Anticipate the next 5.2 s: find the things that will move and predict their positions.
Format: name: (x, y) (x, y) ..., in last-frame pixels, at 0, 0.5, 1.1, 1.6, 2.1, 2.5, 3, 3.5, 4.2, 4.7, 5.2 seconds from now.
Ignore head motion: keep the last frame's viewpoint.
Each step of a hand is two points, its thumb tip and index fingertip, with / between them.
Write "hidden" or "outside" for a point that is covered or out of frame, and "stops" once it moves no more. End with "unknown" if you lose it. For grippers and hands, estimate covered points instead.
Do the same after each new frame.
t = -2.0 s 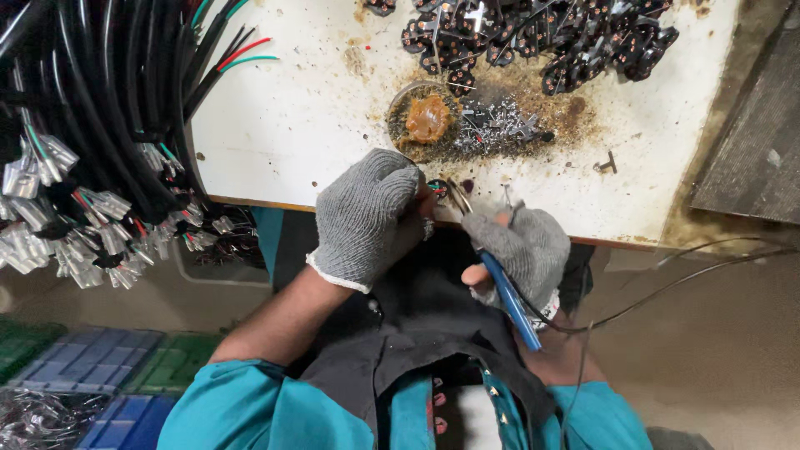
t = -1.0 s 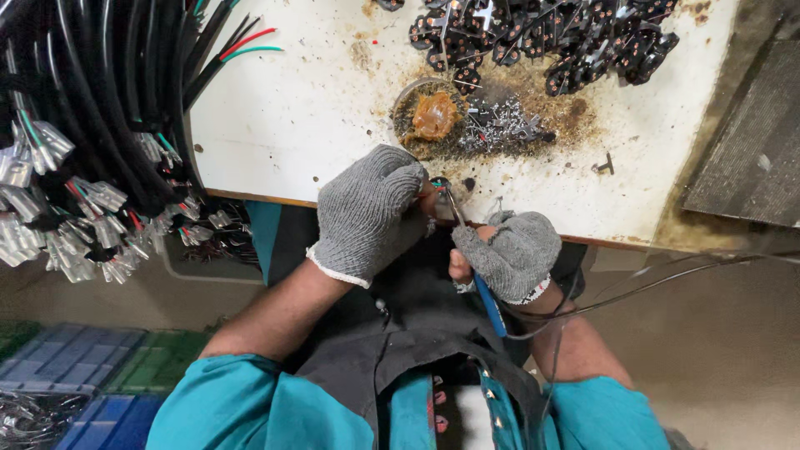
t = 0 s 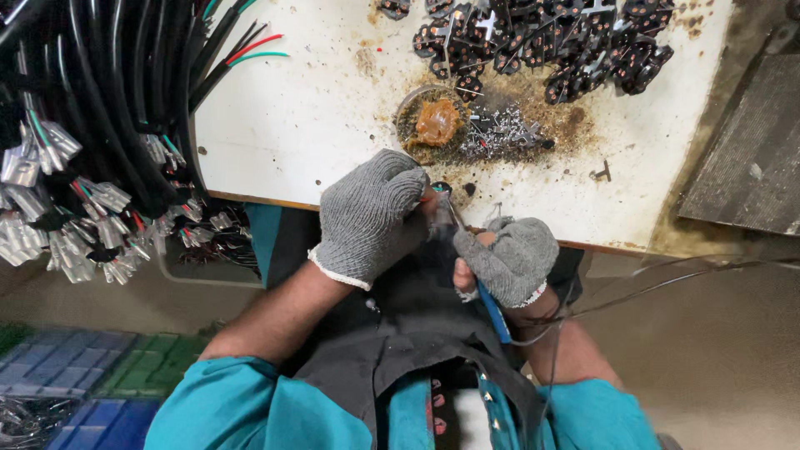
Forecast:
blue-handled soldering iron: (479, 275) (476, 273) (495, 267) (524, 226) (531, 235) (565, 180) (560, 209) (527, 193) (527, 215) (538, 215) (510, 224)
small round black connector: hidden hidden hidden hidden hidden hidden (511, 181) (497, 160) (489, 177) (491, 193) (456, 195)
right hand: (458, 260)/(455, 240) (454, 260)/(452, 253) (461, 249)/(476, 230) (477, 208)/(518, 184) (480, 210)/(489, 191) (527, 151)/(556, 139) (513, 183)/(550, 169) (499, 172)/(509, 159) (485, 192)/(491, 178) (482, 194)/(501, 180) (460, 202)/(471, 189)

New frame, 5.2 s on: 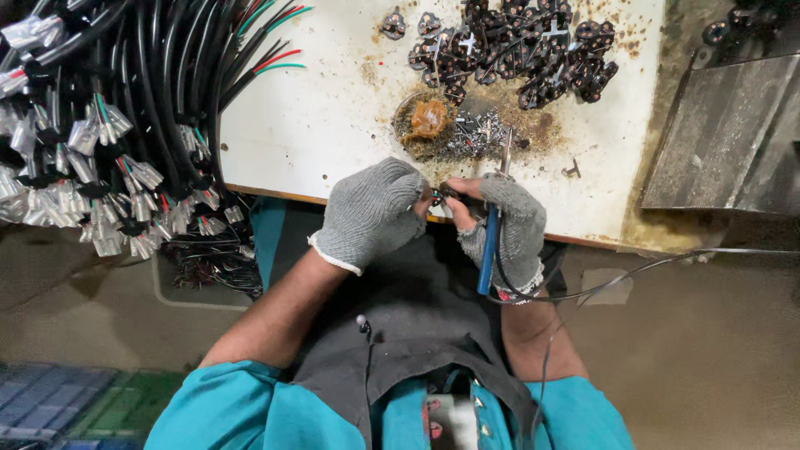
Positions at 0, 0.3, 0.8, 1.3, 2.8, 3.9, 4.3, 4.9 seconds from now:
blue-handled soldering iron: (495, 215) (487, 218) (502, 215) (504, 216) (492, 220) (500, 207) (539, 218) (527, 230)
black cable with round connector attached: (426, 198) (426, 197) (430, 197) (432, 199) (438, 202) outside hidden hidden
left hand: (428, 201)/(425, 191) (428, 202)/(427, 193) (425, 220)/(431, 201) (440, 219)/(427, 203) (420, 224)/(431, 201) (493, 159)/(503, 142) (455, 219)/(455, 212) (455, 223)/(451, 218)
right hand: (451, 198)/(460, 184) (450, 203)/(452, 185) (464, 203)/(466, 189) (462, 203)/(468, 190) (464, 194)/(464, 179) (463, 194)/(499, 167) (484, 217)/(522, 200) (472, 216)/(484, 208)

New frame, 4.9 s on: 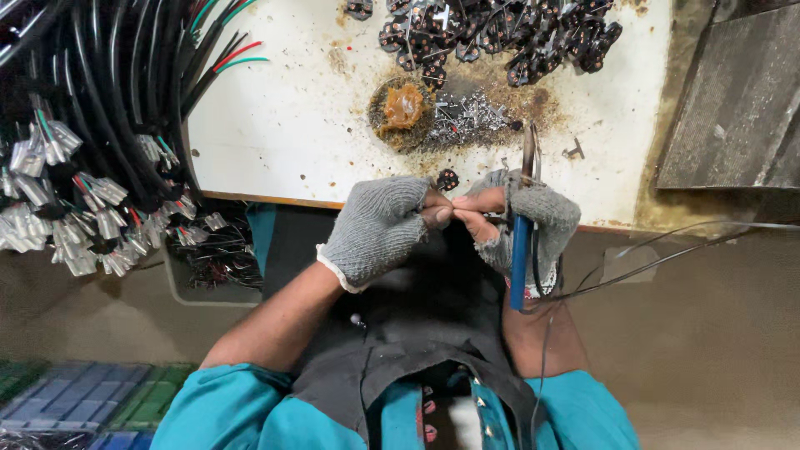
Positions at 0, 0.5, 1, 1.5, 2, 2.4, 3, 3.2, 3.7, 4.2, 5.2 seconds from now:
blue-handled soldering iron: (522, 220) (510, 221) (478, 213) (475, 217) (497, 232) (494, 241) (505, 224) (498, 224) (510, 224) (503, 220) (484, 209)
small round black connector: (448, 180) (448, 180) (426, 194) stops
black cable with red and green wires: hidden hidden hidden (165, 104) (355, 232) (402, 238) (403, 239) (415, 244) (403, 235) (397, 232) (339, 137)
left hand: (446, 215)/(443, 210) (435, 235)/(436, 215) (391, 199)/(379, 216) (212, 121)/(167, 124) (351, 249)/(335, 233) (404, 273)/(399, 228) (414, 275)/(412, 228) (416, 250)/(416, 236) (416, 234)/(417, 223) (414, 243)/(409, 229) (378, 139)/(361, 139)
right hand: (461, 207)/(475, 198) (456, 198)/(459, 195) (426, 206)/(445, 195) (425, 206)/(445, 193) (429, 244)/(445, 212) (446, 244)/(440, 230) (442, 234)/(447, 224) (453, 230)/(464, 221) (441, 233)/(451, 219) (445, 228)/(455, 213) (437, 203)/(452, 196)

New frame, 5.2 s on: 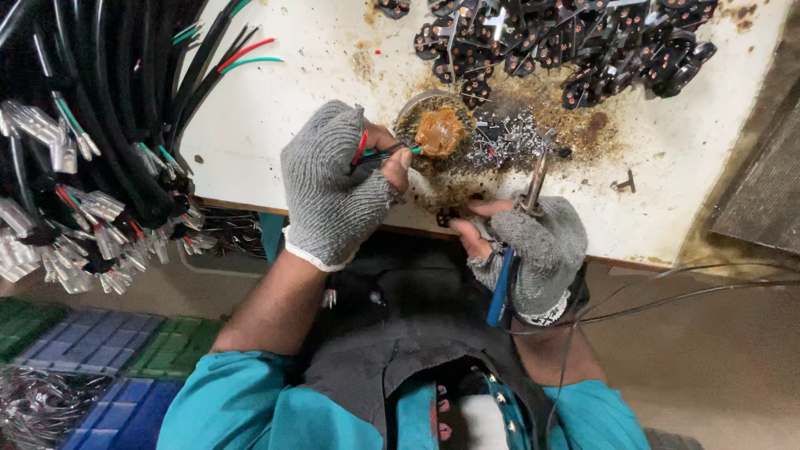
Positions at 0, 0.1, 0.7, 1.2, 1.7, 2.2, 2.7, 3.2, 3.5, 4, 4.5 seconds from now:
blue-handled soldering iron: (514, 240) (511, 242) (513, 282) (505, 296) (506, 296) (506, 296) (507, 294) (504, 296) (501, 293) (496, 292) (490, 292)
black cable with red and green wires: (359, 154) (356, 156) (416, 235) (417, 234) (417, 234) (422, 236) (421, 235) (419, 241) (422, 242) stops
left hand: (403, 156)/(384, 157) (401, 160)/(382, 161) (423, 258)/(414, 225) (432, 254)/(423, 220) (430, 252)/(425, 223) (435, 249)/(426, 224) (432, 247)/(426, 226) (425, 252)/(434, 231) (425, 250)/(430, 232) (433, 247)/(430, 229) (435, 257)/(428, 228)
right hand: (461, 225)/(480, 222) (459, 227)/(478, 227) (474, 293)/(492, 258) (474, 283)/(484, 259) (479, 282)/(484, 263) (481, 280)/(484, 265) (481, 278)/(485, 262) (478, 272)/(480, 258) (480, 272)/(481, 262) (477, 279)/(476, 272) (473, 278)/(469, 269)

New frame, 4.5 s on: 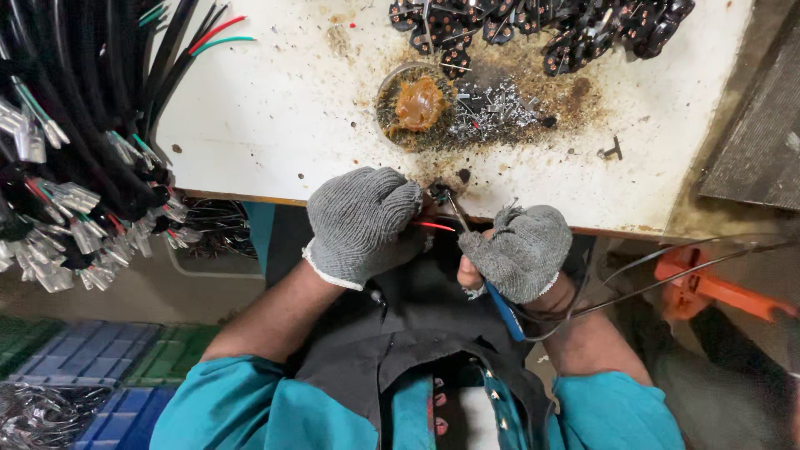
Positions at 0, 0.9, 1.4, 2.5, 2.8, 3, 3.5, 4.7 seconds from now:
blue-handled soldering iron: (484, 271) (485, 273) (505, 269) (505, 258) (501, 258) (499, 254) (510, 254) (552, 231)
black cable with red and green wires: (416, 224) (419, 223) (417, 221) (428, 216) stops
left hand: (426, 237)/(417, 207) (429, 232)/(420, 207) (430, 216)/(417, 207) (429, 228)/(427, 198) (428, 221)/(424, 200) stops
right hand: (465, 259)/(461, 249) (470, 264)/(467, 252) (470, 264)/(480, 242) (474, 240)/(479, 220) (472, 242)/(478, 221) (469, 234)/(475, 214) (480, 231)/(489, 211) (481, 209)/(545, 187)

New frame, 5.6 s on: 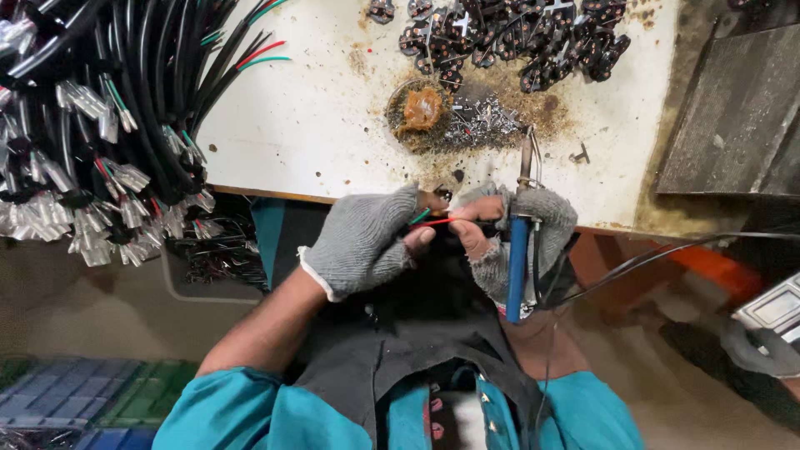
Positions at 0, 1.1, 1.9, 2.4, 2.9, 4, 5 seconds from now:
blue-handled soldering iron: (520, 228) (520, 261) (508, 267) (504, 218) (504, 216) (486, 209) (486, 211)
small round black connector: (442, 196) (433, 220) (434, 225) (373, 69) (379, 70) (437, 189) (439, 187)
black cable with red and green wires: (416, 222) (432, 259) (422, 260) (358, 120) (364, 122) (419, 195) (423, 191)
left hand: (433, 236)/(434, 208) (430, 268)/(423, 261) (429, 276)/(420, 272) (385, 126)/(370, 125) (389, 131)/(376, 128) (423, 213)/(419, 203) (430, 199)/(423, 188)
right hand: (463, 230)/(511, 216) (447, 266)/(496, 240) (448, 263)/(468, 256) (466, 189)/(472, 181) (464, 186)/(471, 183) (454, 187)/(451, 172) (448, 198)/(458, 179)

